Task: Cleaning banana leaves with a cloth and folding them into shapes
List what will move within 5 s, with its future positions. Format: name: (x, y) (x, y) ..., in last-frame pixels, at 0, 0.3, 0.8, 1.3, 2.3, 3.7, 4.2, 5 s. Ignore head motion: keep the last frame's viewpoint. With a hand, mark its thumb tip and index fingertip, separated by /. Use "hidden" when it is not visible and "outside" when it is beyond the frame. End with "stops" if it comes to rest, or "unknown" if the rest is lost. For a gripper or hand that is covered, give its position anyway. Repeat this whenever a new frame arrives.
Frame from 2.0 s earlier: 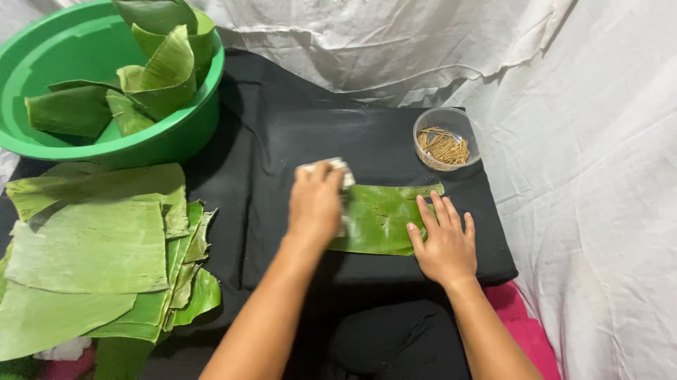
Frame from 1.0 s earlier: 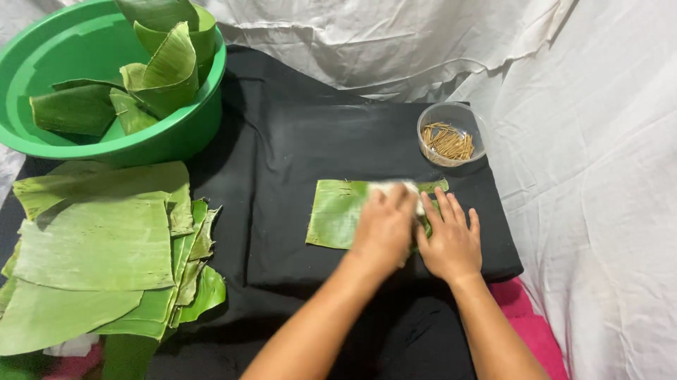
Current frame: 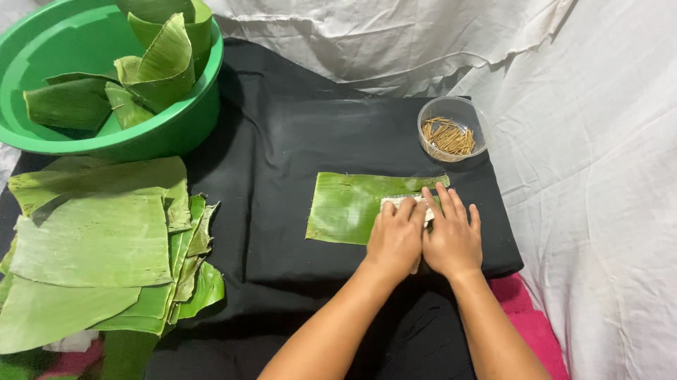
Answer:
white checked cloth: (408, 208) (335, 211) (377, 205) (368, 220) (423, 191) (340, 202) (415, 187) (411, 193)
rectangular banana leaf piece with splits: (376, 209) (380, 211) (385, 211) (392, 213) (370, 215) (376, 214) (369, 217) (369, 219)
left hand: (420, 228)/(423, 205) (331, 212)/(338, 196) (382, 208)/(387, 196) (330, 208)/(324, 186) (306, 221)/(319, 211) (318, 223)/(321, 214) stops
right hand: (425, 224)/(425, 190) (416, 217)/(425, 192) (416, 217)/(425, 191) (408, 208)/(417, 186) (417, 212)/(416, 193) (325, 229)/(327, 203) (414, 203)/(415, 180) (409, 212)/(411, 188)

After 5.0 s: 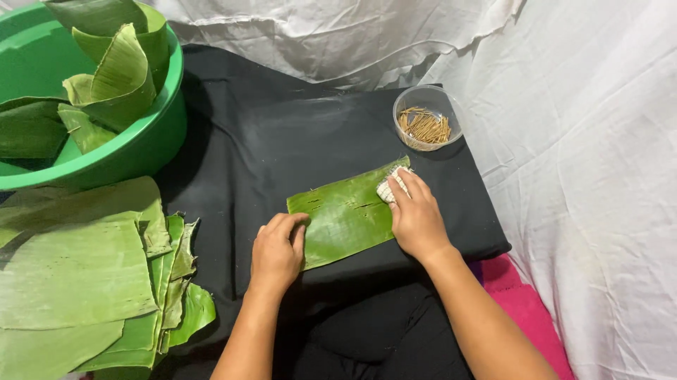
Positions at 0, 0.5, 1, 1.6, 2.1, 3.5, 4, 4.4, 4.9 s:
white checked cloth: (392, 185) (327, 209) (400, 177) (390, 170) (320, 198) (394, 172) (321, 207) (396, 175) (318, 210)
right hand: (392, 205)/(392, 180) (317, 235)/(313, 207) (397, 194)/(399, 172) (386, 187)/(386, 167) (318, 218)/(312, 198) (392, 190)/(392, 170) (315, 230)/(311, 205) (393, 194)/(396, 172) (312, 234)/(308, 207)

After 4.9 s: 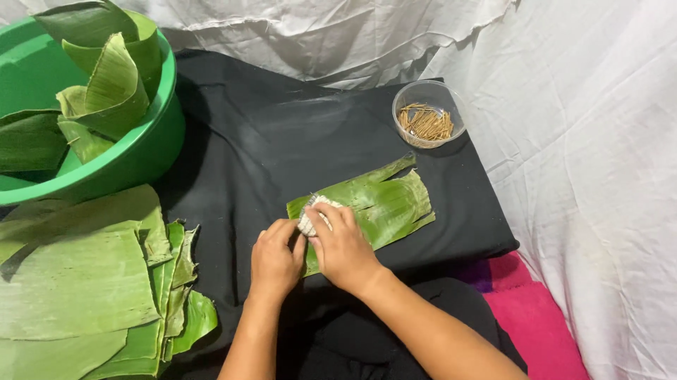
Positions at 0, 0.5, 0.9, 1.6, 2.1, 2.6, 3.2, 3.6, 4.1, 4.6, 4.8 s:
white checked cloth: (316, 214) (400, 179) (316, 204) (359, 179) (391, 181) (335, 197) (398, 172) (347, 199) (396, 184) (311, 210) (359, 187)
rectangular banana leaf piece with splits: (364, 216) (356, 220) (366, 215) (347, 226) (354, 223) (366, 217) (355, 219) (358, 221) (355, 219) (363, 215) (350, 223)
right hand: (311, 238)/(305, 211) (398, 198)/(397, 178) (318, 228)/(309, 204) (358, 206)/(349, 183) (392, 200)/(390, 179) (342, 225)/(328, 201) (400, 191)/(399, 169) (350, 225)/(345, 206) (400, 202)/(397, 179) (312, 234)/(304, 207) (361, 211)/(358, 185)

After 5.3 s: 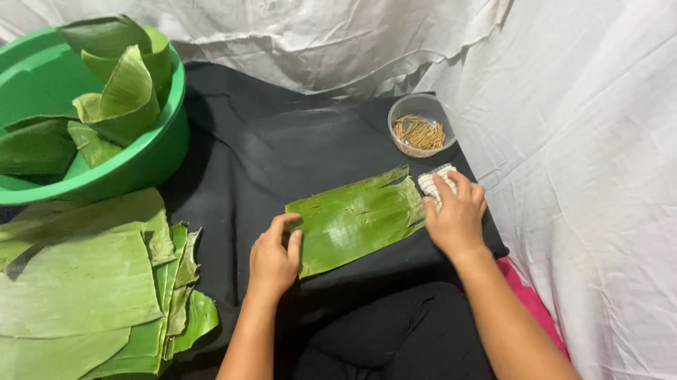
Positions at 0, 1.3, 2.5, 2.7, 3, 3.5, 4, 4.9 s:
rectangular banana leaf piece with splits: (354, 222) (352, 224) (349, 227) (352, 222) (351, 227) (350, 223) (350, 224) (341, 232)
left hand: (298, 234)/(298, 219) (301, 226)/(296, 215) (295, 225)/(267, 201) (296, 220)/(265, 186) (300, 220)/(290, 199) (305, 228)/(286, 192) (310, 242)/(299, 200) (321, 215)/(314, 195)
right hand: (427, 201)/(437, 180) (405, 201)/(408, 173) (394, 204)/(404, 191) (404, 194)/(410, 191) (403, 201)/(407, 196) (391, 221)/(407, 177) (385, 219)/(401, 177) (365, 219)/(358, 222)

